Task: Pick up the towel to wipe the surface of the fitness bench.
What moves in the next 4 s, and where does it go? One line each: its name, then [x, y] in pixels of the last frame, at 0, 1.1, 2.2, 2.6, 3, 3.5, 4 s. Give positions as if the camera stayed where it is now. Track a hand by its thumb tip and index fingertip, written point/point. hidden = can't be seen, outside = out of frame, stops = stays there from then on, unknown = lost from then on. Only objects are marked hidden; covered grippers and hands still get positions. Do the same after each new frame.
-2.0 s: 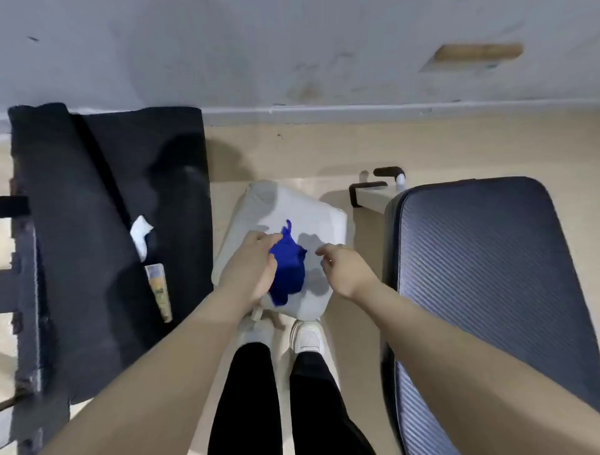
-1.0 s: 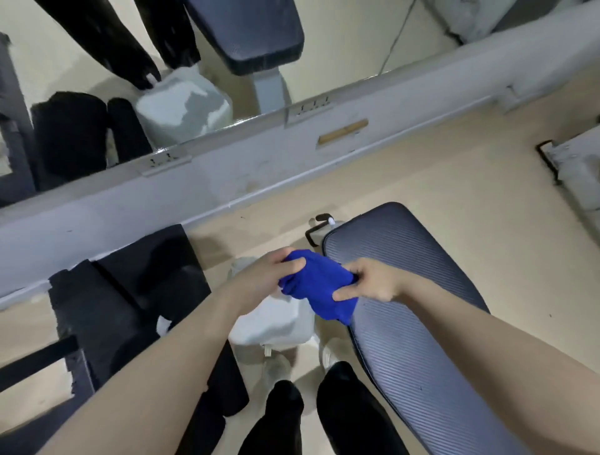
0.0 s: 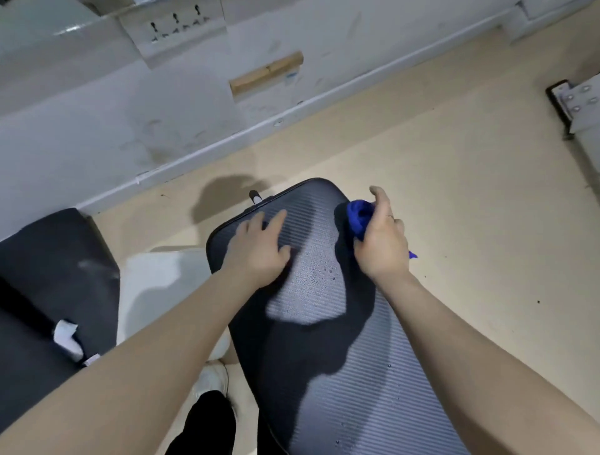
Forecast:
blue towel: [364, 220] [307, 193] [245, 256] [283, 232] [262, 271] [277, 279] [305, 275]
left hand: [292, 242]/[283, 203] [266, 266]/[256, 206] [204, 263]/[210, 244] [226, 297]/[210, 252] [228, 297]/[207, 252] [224, 297]/[224, 270] [265, 314]/[226, 299]
right hand: [366, 234]/[373, 194] [300, 205]/[299, 182] [234, 268]/[235, 243] [272, 242]/[274, 219] [257, 286]/[246, 259] [271, 292]/[262, 266] [297, 285]/[291, 258]

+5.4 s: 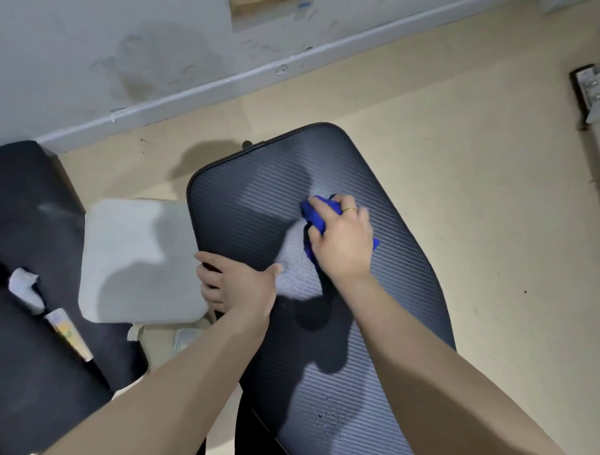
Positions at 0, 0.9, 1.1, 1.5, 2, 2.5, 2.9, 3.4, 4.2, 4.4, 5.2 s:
blue towel: [323, 218] [238, 259] [253, 230] [272, 231] [262, 259] [240, 296] [272, 265] [303, 253] [370, 251] [392, 241] [391, 240]
left hand: [276, 258]/[196, 255] [193, 277]/[207, 252] [190, 281]/[205, 255] [204, 301]/[209, 267] [203, 297]/[212, 271] [206, 301]/[214, 272] [215, 303]/[226, 273] [224, 303]/[210, 264] [309, 301]/[269, 257] [328, 332]/[325, 277] [316, 340]/[319, 281]
right hand: [314, 223]/[312, 199] [232, 266]/[223, 240] [243, 243]/[246, 216] [263, 242]/[267, 215] [255, 273]/[256, 244] [230, 315]/[230, 283] [265, 280]/[264, 249] [296, 269]/[295, 239] [364, 263]/[359, 233] [384, 253]/[384, 222] [380, 253]/[379, 225]

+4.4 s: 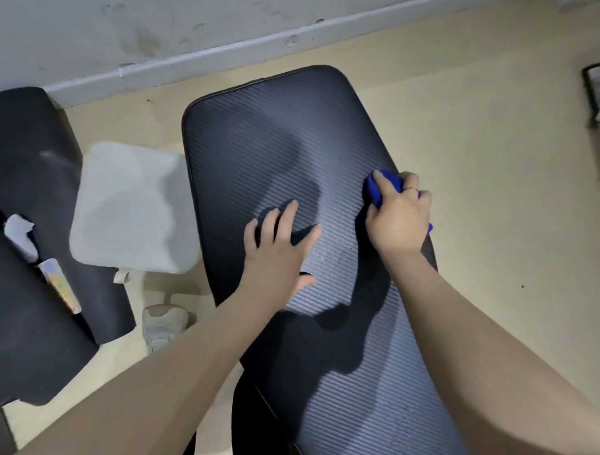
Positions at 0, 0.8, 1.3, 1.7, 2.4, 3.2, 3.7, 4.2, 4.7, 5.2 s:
blue towel: [385, 189] [385, 189] [347, 209] [299, 219] [230, 266] [281, 249] [320, 245] [345, 259] [387, 268] [413, 266]
left hand: [313, 277]/[315, 220] [301, 287]/[309, 225] [218, 254]/[213, 212] [199, 250]/[208, 216] [183, 251]/[205, 227] [209, 280]/[209, 230] [228, 286]/[208, 227] [262, 304]/[214, 263] [321, 307]/[243, 266] [320, 302]/[241, 267]
right hand: [376, 201]/[379, 170] [372, 202]/[373, 174] [333, 225]/[339, 195] [292, 236]/[285, 205] [222, 293]/[209, 259] [275, 266]/[272, 230] [313, 260]/[317, 225] [335, 278]/[337, 243] [375, 285]/[386, 249] [401, 282]/[406, 249]

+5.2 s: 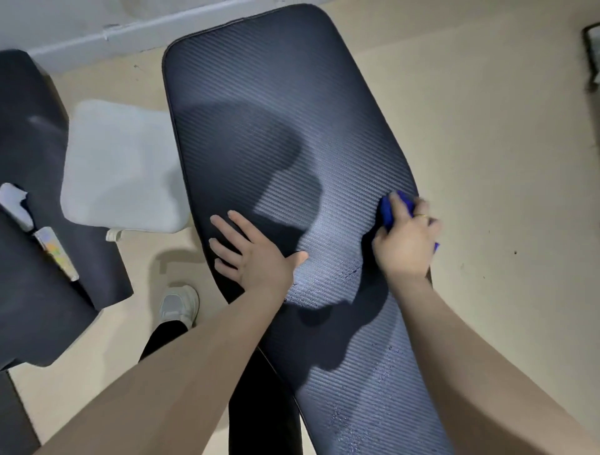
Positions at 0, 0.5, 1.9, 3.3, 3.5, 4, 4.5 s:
blue towel: [398, 210] [382, 188] [228, 296] [268, 328] [287, 281] [309, 243] [327, 262]
left hand: [306, 248]/[227, 212] [305, 249]/[227, 211] [206, 274]/[211, 242] [221, 272]/[225, 260] [244, 293]/[243, 276] [251, 285]/[236, 267] [250, 285]/[238, 265]
right hand: [386, 226]/[391, 195] [378, 196]/[388, 176] [212, 314]/[209, 297] [264, 341]/[258, 329] [275, 291]/[275, 275] [300, 250]/[296, 230] [316, 274]/[314, 252]

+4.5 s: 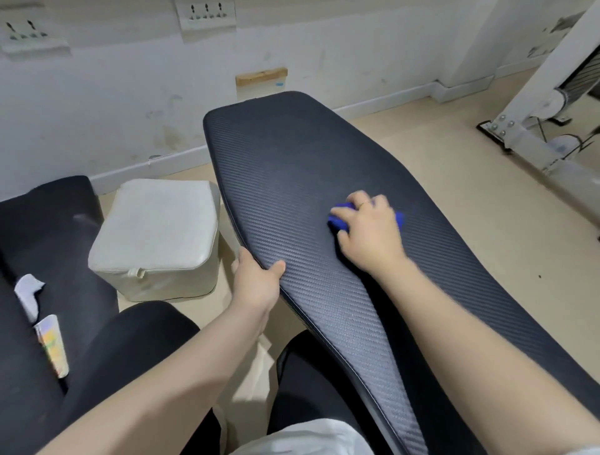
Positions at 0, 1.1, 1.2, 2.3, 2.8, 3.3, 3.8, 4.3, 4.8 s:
blue towel: [349, 216] [410, 222] [425, 203] [313, 272] [325, 324] [350, 351] [374, 345] [400, 304] [421, 251]
left hand: [279, 259]/[264, 249] [333, 263]/[337, 241] [330, 263]/[337, 243] [272, 250]/[248, 248] [272, 254]/[266, 247] [291, 285]/[264, 266] [325, 312]/[279, 288] [325, 315]/[278, 287] [346, 302]/[281, 298]
right hand: [341, 225]/[334, 216] [407, 223]/[394, 212] [424, 205]/[413, 195] [305, 282]/[291, 270] [324, 343]/[305, 339] [349, 366]/[326, 358] [373, 360]/[350, 333] [394, 317]/[387, 301] [421, 274]/[412, 260]

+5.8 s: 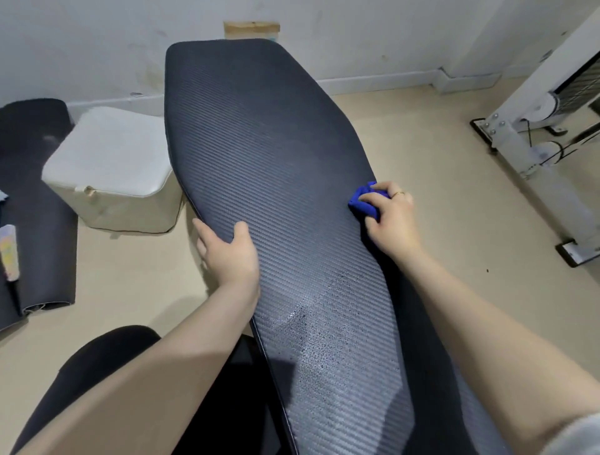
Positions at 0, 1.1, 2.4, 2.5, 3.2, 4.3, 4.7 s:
blue towel: [369, 201] [274, 312] [379, 275] [369, 303] [406, 275] [306, 427] [310, 441]
left hand: [235, 222]/[191, 219] [238, 268]/[222, 247] [230, 271]/[212, 251] [233, 275]/[210, 259] [245, 298]/[233, 273] [245, 350]/[240, 321] [265, 351]/[270, 325]
right hand: [371, 215]/[359, 204] [263, 340]/[259, 311] [372, 288]/[358, 267] [366, 325]/[345, 306] [404, 288]/[382, 270] [313, 454]/[283, 437] outside/[286, 446]

